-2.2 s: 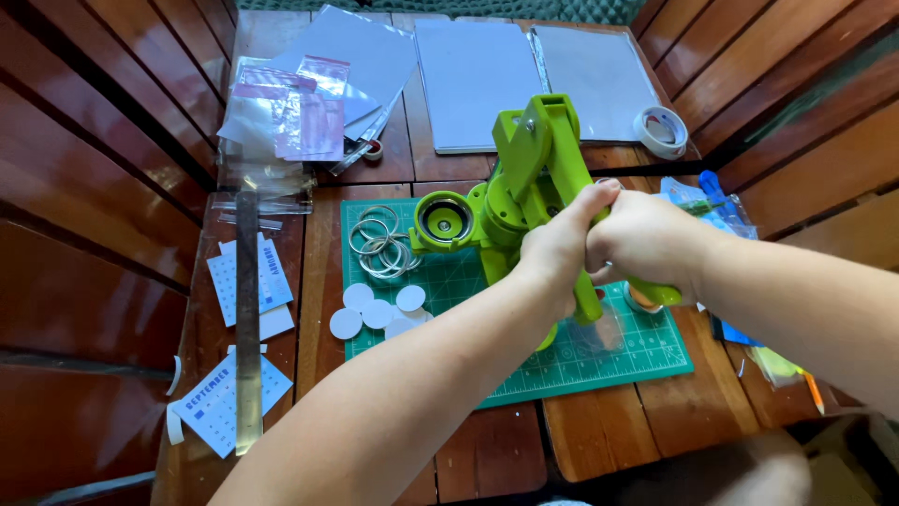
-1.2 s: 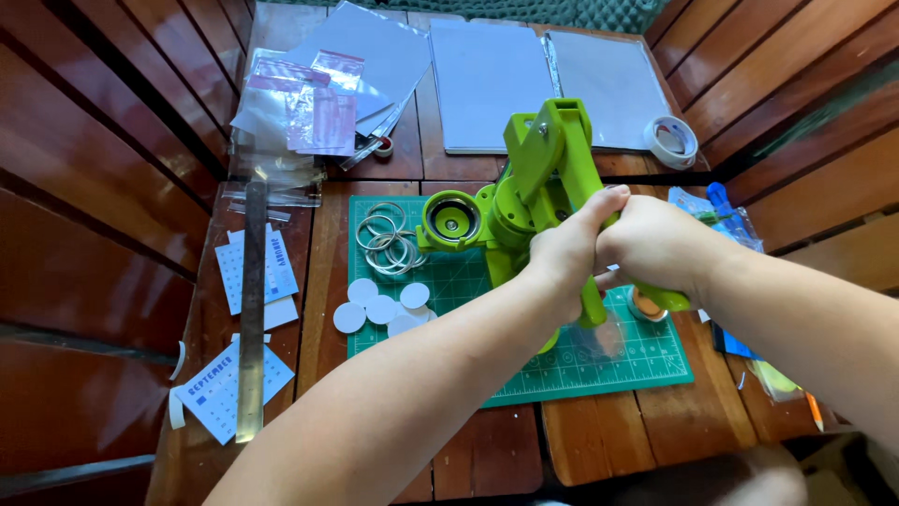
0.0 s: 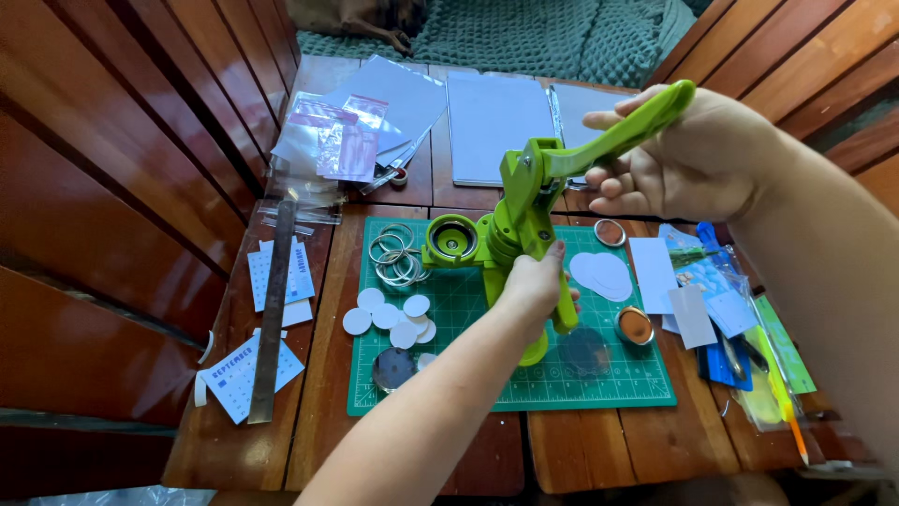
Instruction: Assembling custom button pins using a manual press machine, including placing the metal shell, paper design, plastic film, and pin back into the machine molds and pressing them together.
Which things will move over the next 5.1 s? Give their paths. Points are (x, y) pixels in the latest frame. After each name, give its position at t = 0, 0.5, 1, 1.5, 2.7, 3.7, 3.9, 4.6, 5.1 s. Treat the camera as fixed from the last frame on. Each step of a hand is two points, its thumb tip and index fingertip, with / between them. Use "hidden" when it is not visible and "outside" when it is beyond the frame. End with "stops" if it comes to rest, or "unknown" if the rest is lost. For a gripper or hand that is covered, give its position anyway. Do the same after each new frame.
silver metal ring: hidden hidden hidden hidden (387, 272) (407, 257) (454, 240) stops
left hand: (559, 240)/(556, 264) (443, 267)/(424, 205) (393, 284)/(378, 245) (401, 265)/(396, 260) (376, 260)/(376, 258) (399, 241)/(401, 240) (433, 229)/(435, 226) (430, 233)/(437, 235) (437, 217)/(442, 220)
right hand: (618, 116)/(584, 119) (609, 240)/(599, 228) (559, 350)/(557, 343) (483, 380)/(479, 378) (392, 277)/(388, 273) (418, 268)/(414, 260) (438, 311)/(432, 307) (501, 362)/(499, 357) (515, 364)/(513, 361)

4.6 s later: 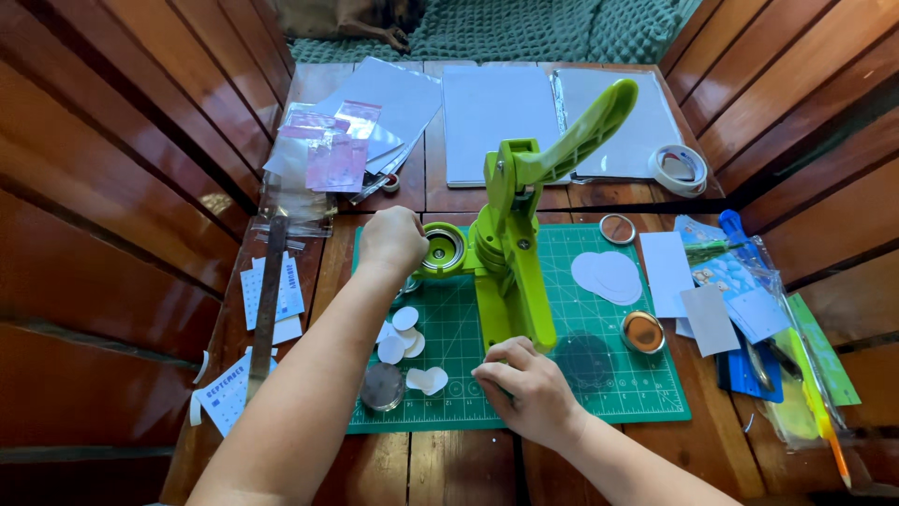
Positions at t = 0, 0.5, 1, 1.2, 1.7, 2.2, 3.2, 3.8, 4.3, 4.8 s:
silver metal ring: (441, 247) (438, 249) (439, 251) (438, 250) (434, 246) (358, 213) (426, 276) (413, 329) (383, 315) hidden
black plastic ring: (441, 247) (441, 247) (441, 247) (441, 247) (436, 246) (361, 214) (432, 278) (452, 336) (462, 324) (455, 318)
left hand: (415, 241)/(424, 242) (419, 224)/(425, 227) (433, 232)/(429, 228) (433, 238)/(425, 226) (418, 231)/(425, 231) (346, 208)/(346, 205) (413, 270)/(415, 265) (403, 323)/(404, 315) (391, 314)/(403, 299) (445, 308)/(435, 323)
right hand: (479, 378)/(478, 373) (497, 379)/(495, 376) (497, 383)/(497, 381) (504, 383)/(504, 381) (515, 384)/(515, 379) (529, 383)/(530, 380) (492, 380)/(479, 366) (465, 343)/(458, 339) (480, 333)/(474, 329) (475, 329)/(477, 322)

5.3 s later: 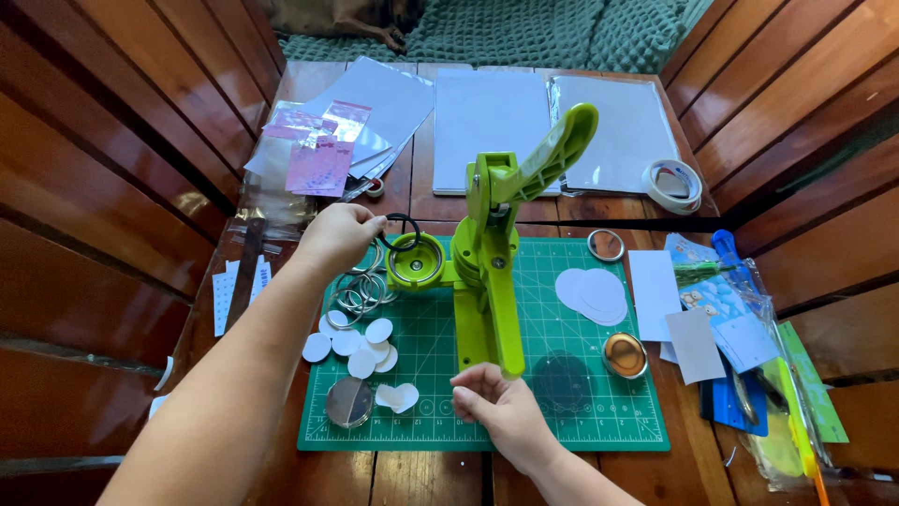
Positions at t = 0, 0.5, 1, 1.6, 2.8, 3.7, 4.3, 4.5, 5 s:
black plastic ring: (399, 232) (420, 356) (422, 346) (422, 346) (426, 347) (415, 261) stops
left hand: (385, 218)/(380, 238) (420, 340)/(405, 346) (398, 249)/(390, 254) (401, 246)/(406, 248) (435, 375)/(418, 329) (417, 258)/(420, 265) (419, 243)/(400, 244) stops
right hand: (456, 392)/(452, 388) (457, 423)/(454, 415) (466, 435)/(463, 433) (465, 438)/(462, 433) (466, 448)/(461, 442) (484, 433)/(484, 429) stops

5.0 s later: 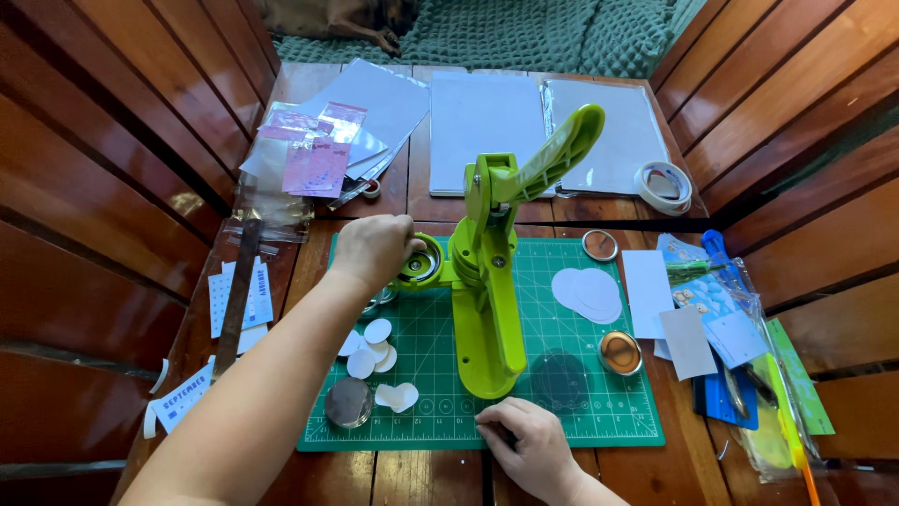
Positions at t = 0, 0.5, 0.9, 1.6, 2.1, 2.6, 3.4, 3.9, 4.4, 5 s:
left hand: (421, 244)/(401, 239) (424, 275)/(418, 248) (414, 219)/(418, 225) (417, 233)/(424, 228) (410, 250)/(421, 242) (400, 244)/(397, 231) (361, 425)/(344, 370) (356, 391)/(345, 358) (346, 347)/(344, 331) (368, 331)/(372, 318)
right hand: (480, 426)/(481, 425) (478, 426)/(480, 427) (479, 426)/(481, 427) (482, 425)/(482, 427) (482, 427)/(482, 427) (479, 426)/(479, 426) (400, 337)/(389, 327) (393, 343)/(369, 342) (396, 350)/(372, 314) (364, 357)/(368, 310)

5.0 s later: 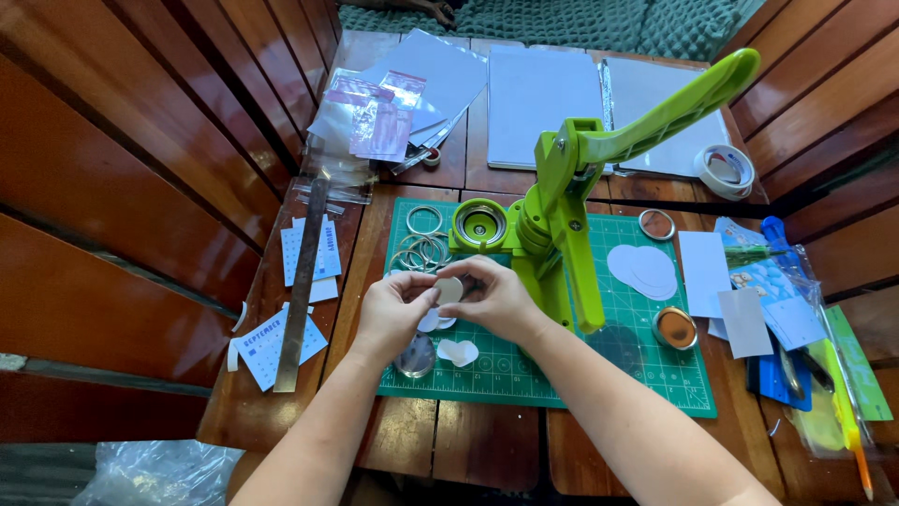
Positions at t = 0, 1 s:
right hand: (435, 312)/(438, 269) (445, 274)/(447, 253)

